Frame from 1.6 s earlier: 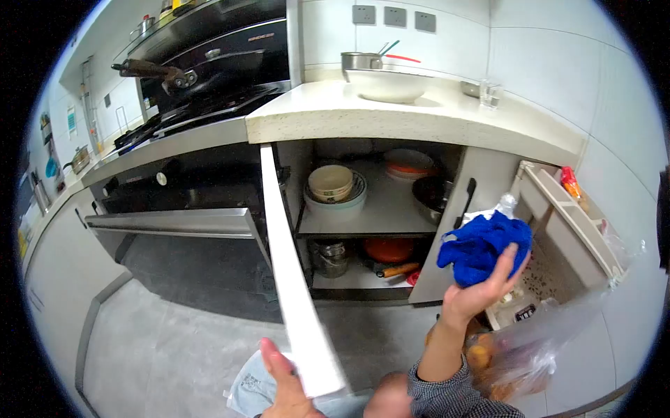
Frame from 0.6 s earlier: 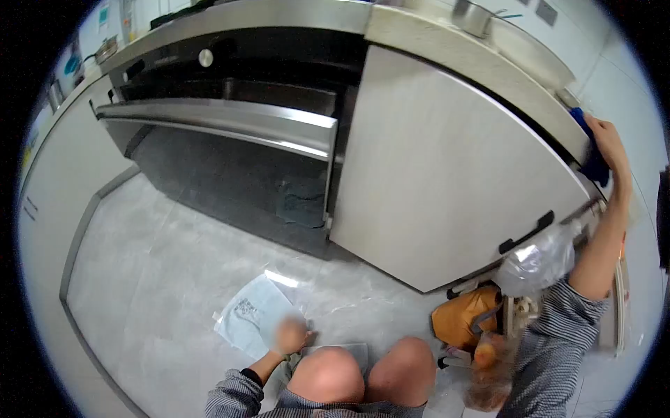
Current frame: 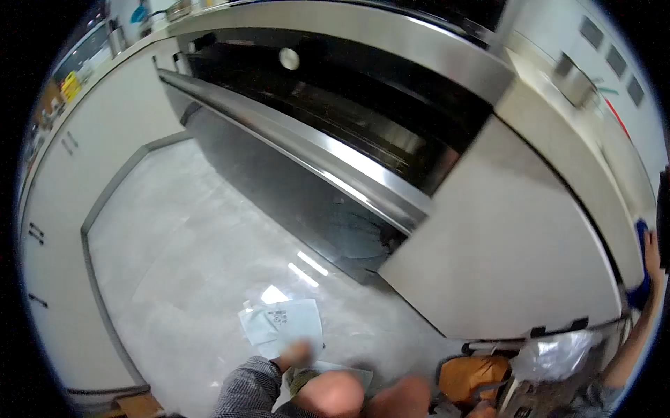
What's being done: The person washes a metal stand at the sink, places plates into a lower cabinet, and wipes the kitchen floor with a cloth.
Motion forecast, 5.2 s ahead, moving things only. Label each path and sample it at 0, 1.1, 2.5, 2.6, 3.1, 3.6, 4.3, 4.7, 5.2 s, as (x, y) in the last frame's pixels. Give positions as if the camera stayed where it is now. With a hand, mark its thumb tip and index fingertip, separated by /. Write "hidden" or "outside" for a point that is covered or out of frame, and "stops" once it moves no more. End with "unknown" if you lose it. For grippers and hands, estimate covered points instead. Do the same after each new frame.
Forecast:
light blue cloth: (281, 327) hidden hidden hidden (49, 135) (72, 138) (105, 181) (105, 181) (115, 192)

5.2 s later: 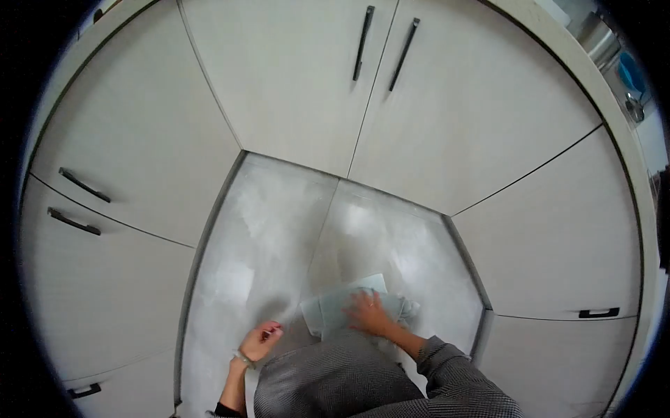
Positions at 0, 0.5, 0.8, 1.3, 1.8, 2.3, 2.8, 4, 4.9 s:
light blue cloth: (354, 307) (420, 273) (419, 237) (372, 220) (331, 252) stops
left hand: (283, 340)/(282, 333) (255, 329)/(248, 315) (264, 317)/(243, 289) stops
right hand: (354, 320)/(346, 306) (423, 275)/(427, 265) (404, 223)/(416, 215) (351, 212)/(355, 200) (343, 208)/(343, 192) (346, 202)/(348, 185) (339, 204)/(329, 199) (334, 222)/(328, 223) (334, 248)/(330, 249)

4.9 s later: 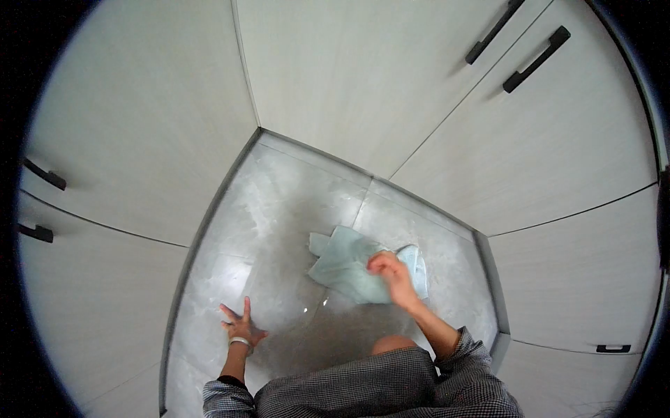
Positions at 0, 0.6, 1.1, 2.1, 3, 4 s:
light blue cloth: (361, 265) (355, 196) (312, 227) (248, 229) (242, 372) outside
left hand: (268, 338)/(243, 299) (266, 336)/(243, 297) (265, 333)/(242, 299) (261, 337)/(240, 299) (257, 388)/(250, 369) outside
right hand: (379, 271)/(375, 270) (333, 198)/(340, 180) (302, 236)/(292, 223) (231, 247)/(221, 231) (286, 368)/(276, 363) (354, 366)/(345, 359)

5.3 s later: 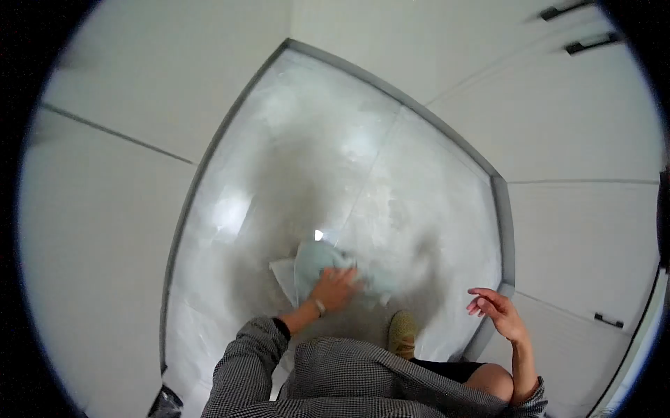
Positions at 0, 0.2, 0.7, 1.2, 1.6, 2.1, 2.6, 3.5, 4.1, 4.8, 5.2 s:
light blue cloth: (329, 273) (320, 282) (339, 279) (377, 249) (366, 224) (378, 311) (407, 283) (455, 273) (440, 205) (415, 346) (426, 316)
left hand: (350, 292)/(363, 277) (332, 294)/(346, 288) (347, 298)/(364, 280) (383, 265)/(395, 251) (378, 238)/(386, 221) (379, 320)/(396, 317) (401, 299)/(416, 292) (447, 296)/(462, 292) (451, 213)/(460, 197) (406, 358)/(413, 367) (416, 327)/(432, 323)
right hand: (480, 301)/(471, 294) (479, 326)/(473, 321) (448, 323)/(441, 319) (464, 349)/(458, 345) (467, 359)/(461, 355) (466, 363)/(460, 359) (469, 367)/(463, 363) (468, 396)/(461, 393) (464, 409)/(456, 405) (464, 414)/(458, 410) (469, 400)/(462, 396)

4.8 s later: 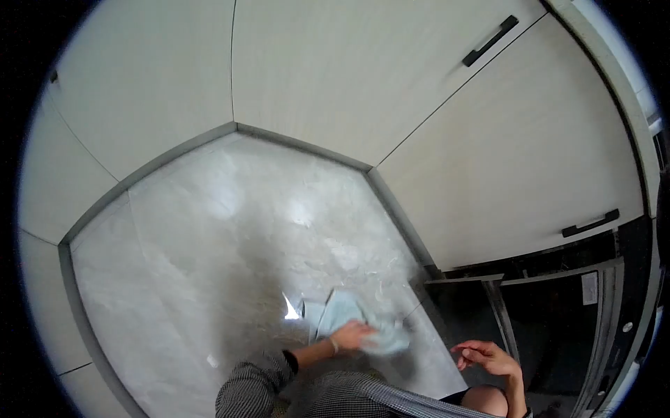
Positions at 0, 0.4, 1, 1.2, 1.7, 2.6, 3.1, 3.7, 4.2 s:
light blue cloth: (354, 323) (285, 310) (246, 294) (246, 293) (245, 294) (247, 294) (250, 294) (252, 290) (417, 295)
left hand: (359, 341)/(377, 341) (293, 327)/(299, 309) (268, 310)/(262, 289) (265, 309)/(261, 289) (266, 311)/(259, 289) (264, 307)/(255, 290) (265, 308)/(255, 289) (270, 299)/(261, 284) (401, 313)/(401, 288)
right hand: (465, 351)/(454, 351) (440, 342)/(430, 343) (304, 224)/(311, 244) (305, 200)/(303, 218) (338, 78)/(328, 92) (309, 134)/(304, 144) (331, 304)/(339, 303) (448, 325)/(428, 306) (440, 265)/(445, 253)

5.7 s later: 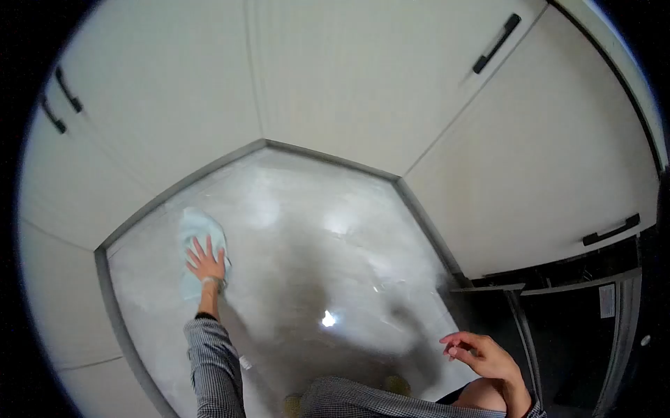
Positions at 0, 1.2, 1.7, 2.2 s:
light blue cloth: (204, 252) (272, 223) (328, 329) (341, 285)
left hand: (223, 251)/(209, 237) (289, 239)/(288, 221) (303, 330)/(312, 316) (343, 314)/(354, 301)
right hand: (452, 351)/(446, 343) (477, 378)/(473, 369) (472, 374)/(468, 365) (466, 374)/(462, 365)

